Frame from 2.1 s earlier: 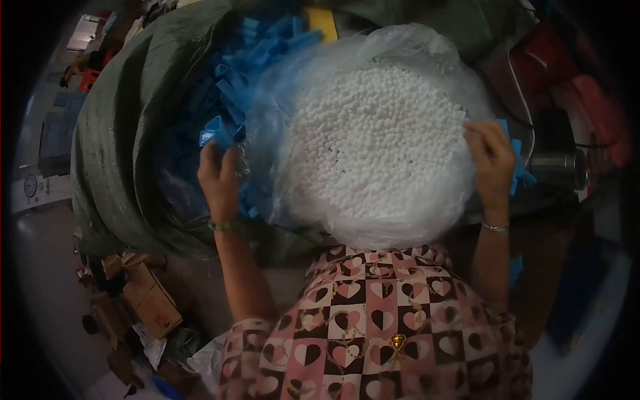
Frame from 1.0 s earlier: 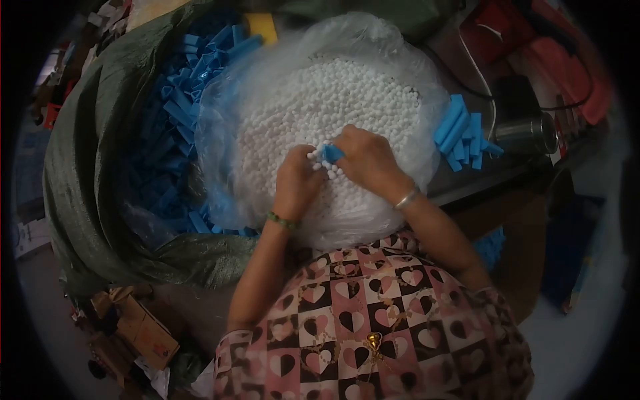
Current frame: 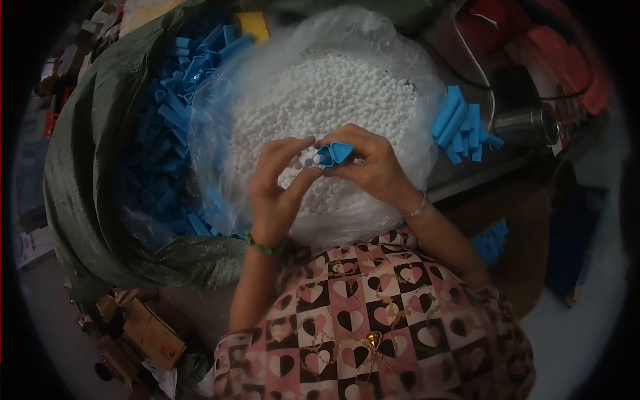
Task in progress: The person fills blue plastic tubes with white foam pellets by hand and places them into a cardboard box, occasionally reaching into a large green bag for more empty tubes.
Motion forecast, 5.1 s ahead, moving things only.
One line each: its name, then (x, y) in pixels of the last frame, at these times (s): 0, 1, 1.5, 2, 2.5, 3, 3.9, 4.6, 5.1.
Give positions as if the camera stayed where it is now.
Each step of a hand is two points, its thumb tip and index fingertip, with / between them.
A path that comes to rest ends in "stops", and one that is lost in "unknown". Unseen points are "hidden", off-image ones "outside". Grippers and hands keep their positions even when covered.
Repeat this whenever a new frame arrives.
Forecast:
blue triangular plastic tube: (334, 155) (317, 151) (453, 114) hidden hidden hidden hidden hidden hidden
blue triangular plastic tube: hidden hidden hidden (154, 117) (327, 161) (328, 151) (333, 154) (330, 156) (326, 167)
left hand: (313, 170)/(310, 144) (311, 164)/(307, 135) (183, 126)/(175, 127) (165, 133)/(163, 129) (321, 177)/(325, 155) (313, 171)/(303, 151) (316, 172)/(312, 148) (305, 172)/(312, 142) (320, 179)/(326, 149)
right hand: (326, 172)/(320, 147) (316, 153)/(305, 140) (461, 95)/(469, 85) (394, 113)/(390, 100) (336, 182)/(332, 167) (339, 157)/(338, 154) (330, 166)/(325, 147) (328, 168)/(323, 148) (337, 156)/(316, 161)

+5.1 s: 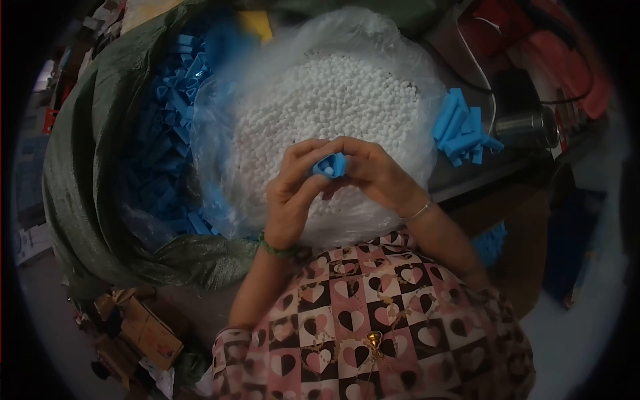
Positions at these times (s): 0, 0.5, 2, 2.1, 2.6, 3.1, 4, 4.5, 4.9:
blue triangular plastic tube: hidden hidden (329, 140) (352, 132) (328, 140) (331, 154) (329, 163) (336, 146) (464, 105)
left hand: (324, 179)/(331, 150) (328, 177)/(329, 147) (311, 157)/(303, 138) (307, 159)/(297, 135) (306, 164)/(300, 147) (317, 165)/(315, 138) (325, 178)/(330, 147) (338, 165)/(339, 130) (336, 184)/(343, 157)
right hand: (342, 157)/(321, 162) (333, 157)/(319, 158) (342, 148)/(338, 126) (368, 141)/(363, 130) (335, 151)/(330, 134) (332, 163)/(325, 144) (344, 159)/(322, 152) (332, 148)/(318, 141) (458, 108)/(469, 100)

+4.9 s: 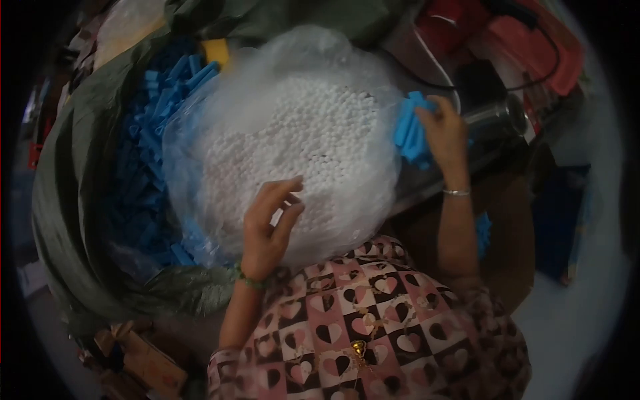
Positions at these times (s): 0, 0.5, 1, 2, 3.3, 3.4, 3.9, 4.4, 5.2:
blue triangular plastic tube: (422, 108) (420, 115) (418, 124) (418, 124) (418, 124) (418, 124) (418, 124) (418, 124) hidden
blue triangular plastic tube: hidden hidden (217, 156) (296, 167) (295, 174) (298, 175) (287, 182) (290, 186) (434, 116)
left hand: (299, 206)/(301, 179) (152, 152)/(142, 150) (231, 172)/(210, 160) (270, 192)/(265, 174) (273, 191)/(273, 160) (275, 195)/(269, 165) (286, 198)/(285, 166) (297, 195)/(295, 164) (295, 204)/(300, 180)
right hand: (416, 112)/(427, 101) (386, 118)/(390, 103) (284, 179)/(281, 152) (295, 182)/(290, 164) (295, 184)/(287, 164) (295, 188)/(287, 167) (291, 193)/(282, 177) (290, 181)/(277, 179) (431, 110)/(442, 96)

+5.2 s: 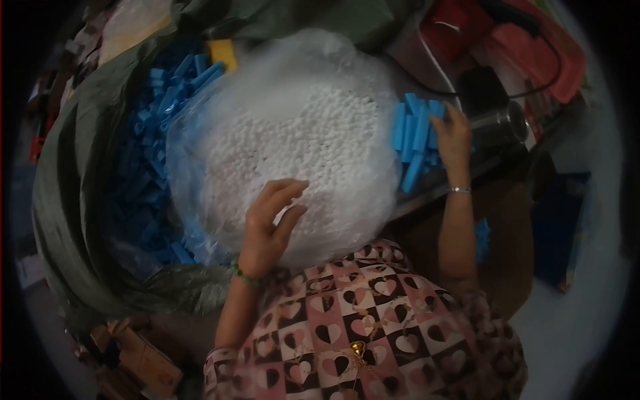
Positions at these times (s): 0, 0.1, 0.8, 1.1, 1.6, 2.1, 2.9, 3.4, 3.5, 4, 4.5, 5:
blue triangular plastic tube: (436, 122) (428, 112) (441, 135) stops
blue triangular plastic tube: hidden hidden hidden (183, 138) (296, 161) (298, 152) (300, 162) (300, 164) (299, 167) (295, 173) (299, 173) (304, 170)
left hand: (297, 206)/(303, 182) (283, 202)/(287, 178) (138, 125)/(135, 108) (176, 162)/(170, 146) (284, 185)/(279, 165) (271, 167)/(264, 144) (271, 184)/(267, 169) (267, 179)/(265, 169) (259, 175)/(262, 164) (275, 183)/(274, 167) (270, 180)/(270, 170) (268, 182)/(265, 166)
right hand: (433, 115)/(444, 102) (426, 111)/(434, 98) (365, 133)/(362, 120) (301, 171)/(292, 154) (293, 181)/(295, 161) (312, 152)/(312, 149) (302, 181)/(293, 161) (305, 176)/(298, 155) (304, 178)/(296, 158) (302, 179)/(296, 162) (306, 186)/(298, 168) (305, 190)/(299, 168)

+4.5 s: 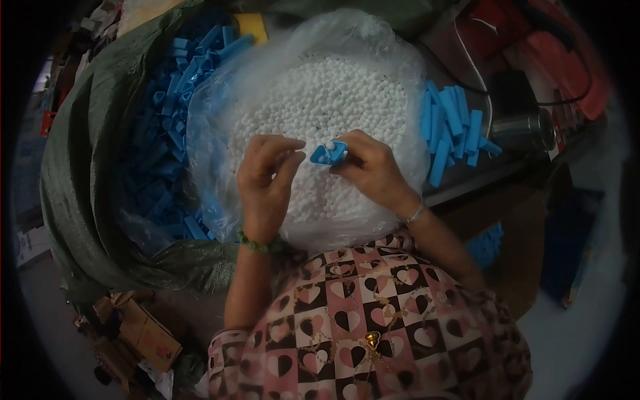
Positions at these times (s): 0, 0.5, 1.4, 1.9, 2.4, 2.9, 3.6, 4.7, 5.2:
blue triangular plastic tube: (330, 154) (337, 151) (333, 160) (449, 99) hidden hidden hidden hidden hidden
blue triangular plastic tube: hidden hidden hidden hidden hidden (317, 145) (324, 156) (336, 158) (329, 170)
left hand: (300, 158)/(302, 147) (299, 160)/(298, 142) (331, 174)/(336, 144) (181, 111)/(177, 101) (177, 110)/(170, 105) (294, 165)/(293, 149) (303, 176)/(296, 157) (313, 174)/(315, 148) (324, 181)/(332, 154)
right hand: (336, 168)/(330, 148) (336, 172)/(332, 148) (332, 152)/(315, 156) (438, 107)/(438, 95) (444, 105)/(449, 90) (314, 164)/(316, 134) (336, 161)/(333, 150) (332, 172)/(328, 147) (340, 165)/(319, 158)

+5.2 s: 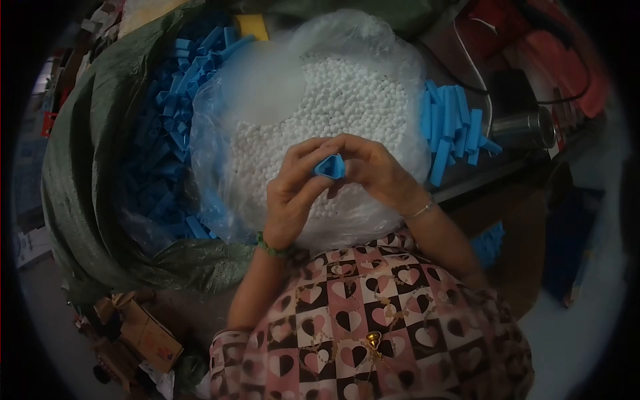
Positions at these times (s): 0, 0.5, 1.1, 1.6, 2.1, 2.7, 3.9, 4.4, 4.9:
blue triangular plastic tube: (331, 168) (345, 147) (456, 105) (459, 116) stops
blue triangular plastic tube: hidden hidden hidden hidden (343, 157) (331, 158) (336, 158) (328, 167) (326, 151)
left hand: (326, 179)/(334, 152) (328, 158)/(332, 128) (185, 101)/(181, 96) (180, 100)/(178, 95) (296, 178)/(290, 154) (311, 173)/(307, 158) (310, 177)/(314, 140) (319, 182)/(323, 154) (324, 167)/(323, 140)
right hand: (342, 163)/(321, 156) (352, 142)/(345, 120) (453, 101)/(458, 89) (363, 148)/(360, 135) (349, 168)/(344, 152) (333, 169)/(328, 151) (335, 171)/(327, 149) (341, 168)/(320, 161) (330, 146)/(319, 144)

